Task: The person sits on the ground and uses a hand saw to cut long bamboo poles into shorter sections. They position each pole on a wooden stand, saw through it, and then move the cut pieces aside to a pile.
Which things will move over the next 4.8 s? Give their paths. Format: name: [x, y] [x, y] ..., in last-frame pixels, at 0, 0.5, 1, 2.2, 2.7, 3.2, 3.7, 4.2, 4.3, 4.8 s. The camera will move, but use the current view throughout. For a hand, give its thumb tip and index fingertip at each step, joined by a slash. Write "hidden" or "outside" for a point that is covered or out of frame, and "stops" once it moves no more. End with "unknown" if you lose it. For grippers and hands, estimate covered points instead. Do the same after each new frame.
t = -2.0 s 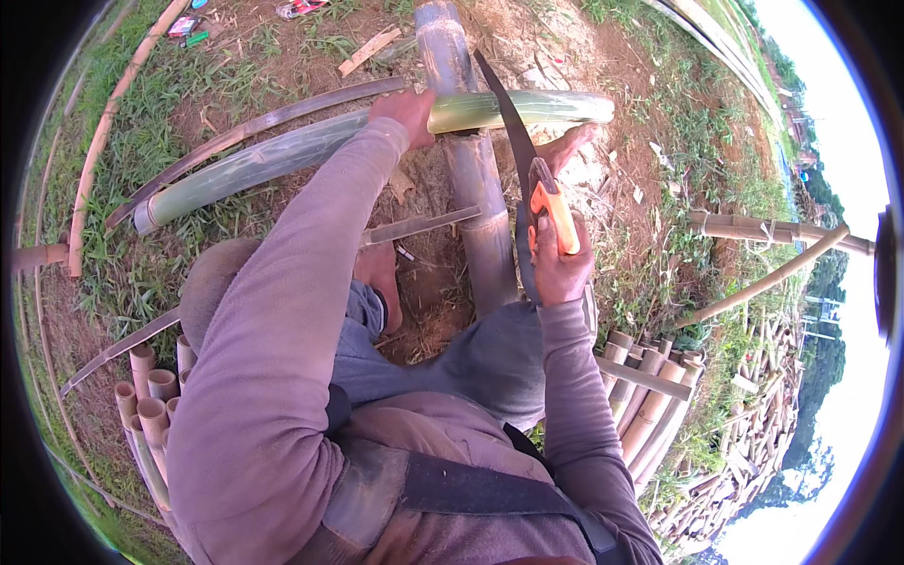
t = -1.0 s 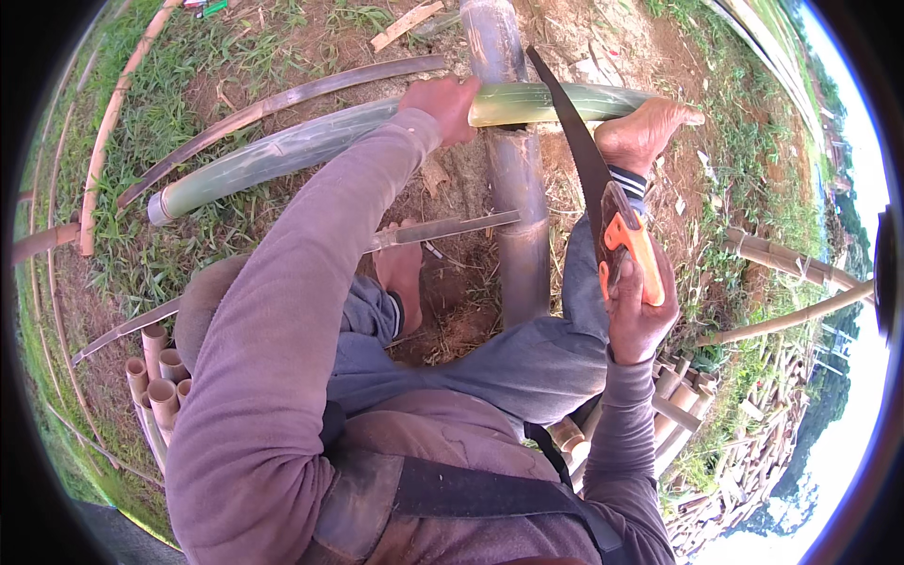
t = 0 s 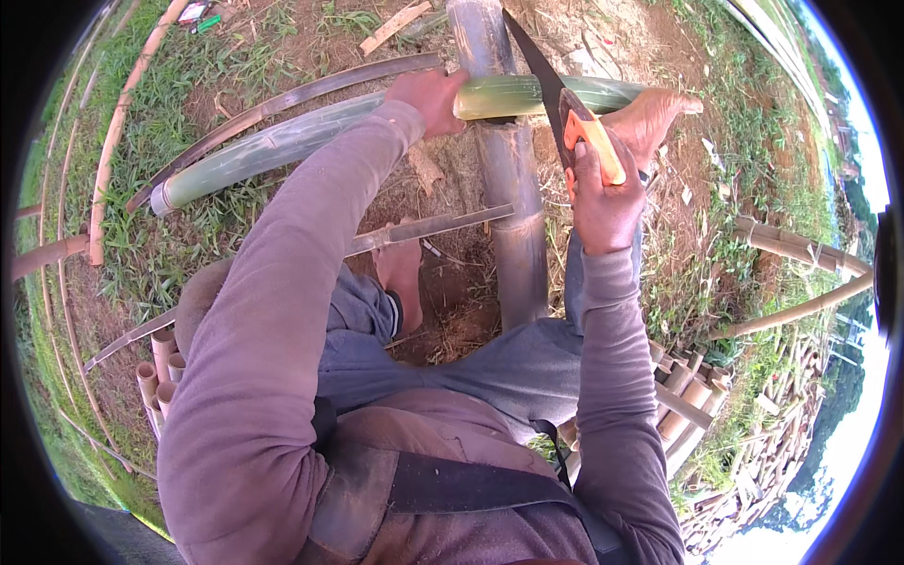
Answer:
hand saw with orange handle: [557, 102] [552, 88] [551, 89] [571, 176] [577, 189] [572, 182] [570, 184] [568, 187] [577, 210] [571, 210]
right hand: [580, 160]/[594, 140] [572, 149]/[580, 151] [568, 153]/[572, 157] [586, 239]/[589, 237] [597, 257]/[597, 250] [593, 244]/[595, 240] [582, 245]/[586, 242] [583, 248]/[588, 241] [584, 265]/[588, 262] [582, 269]/[581, 270]

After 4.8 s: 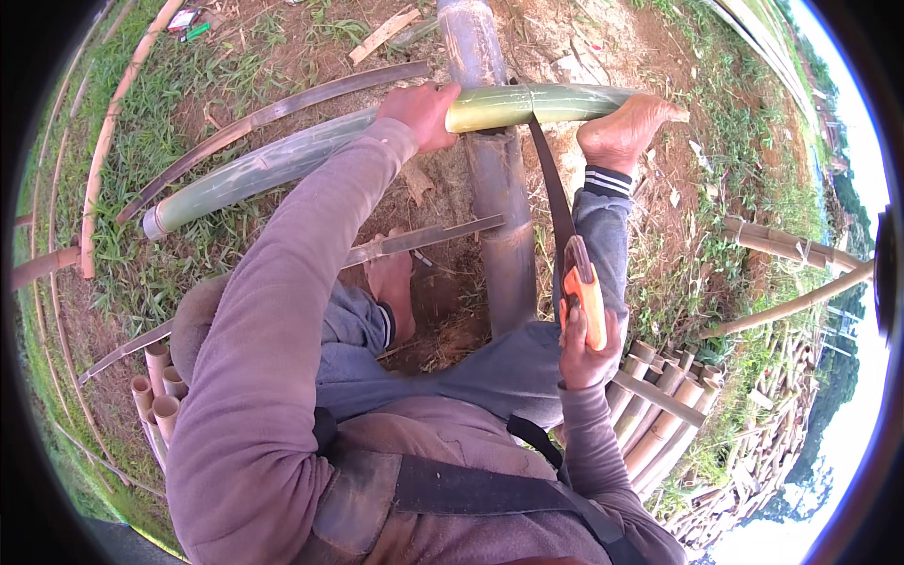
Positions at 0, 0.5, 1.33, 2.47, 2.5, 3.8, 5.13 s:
hand saw with orange handle: [565, 229] [564, 223] [544, 195] [541, 176] [546, 175] [605, 255] [630, 211]
long green bamboo pole: [319, 144] [324, 143] [317, 141] [322, 142] [325, 139] [413, 108] [445, 98]
left hand: [449, 137]/[448, 97] [456, 138]/[456, 96] [441, 141]/[441, 92] [442, 144]/[438, 91] [442, 144]/[438, 91] [426, 131]/[426, 82] [417, 123]/[429, 75]
right hand: [575, 286]/[575, 288] [571, 278]/[574, 277] [550, 259]/[563, 256] [554, 240]/[554, 242] [560, 237]/[559, 240] [613, 325]/[605, 320] [746, 550]/[749, 528]

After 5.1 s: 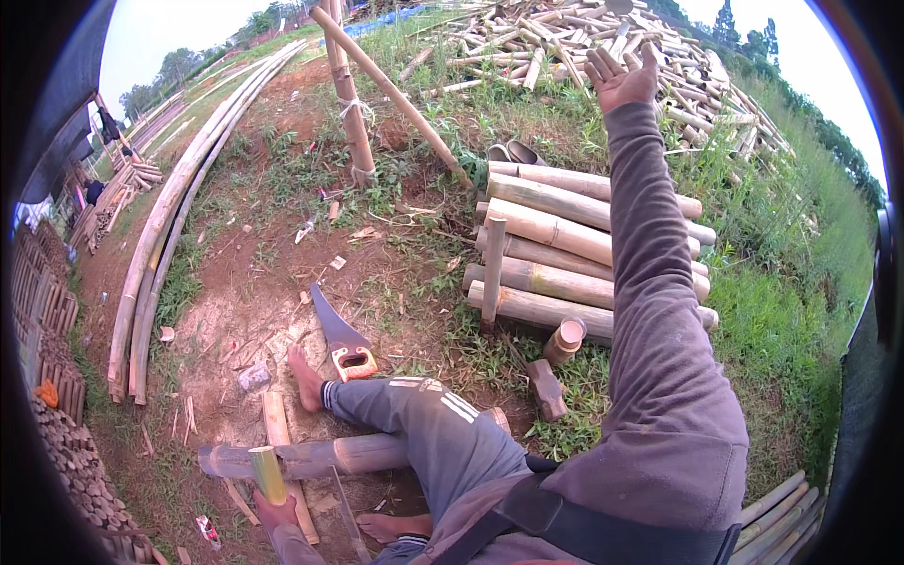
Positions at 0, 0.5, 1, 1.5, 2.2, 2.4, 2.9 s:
long green bamboo pole: [271, 483] outside outside outside [376, 520] [433, 447] [622, 295]
left hand: [289, 501]/[258, 491] [305, 523]/[259, 515] outside outside [411, 519]/[368, 494] [513, 473]/[468, 442] [271, 544]/[239, 519]
right hand: [632, 49]/[613, 57] [333, 404]/[327, 380] [260, 511]/[257, 470] [246, 514]/[242, 506] [451, 500]/[404, 422] [462, 491]/[436, 422] [628, 330]/[641, 285]

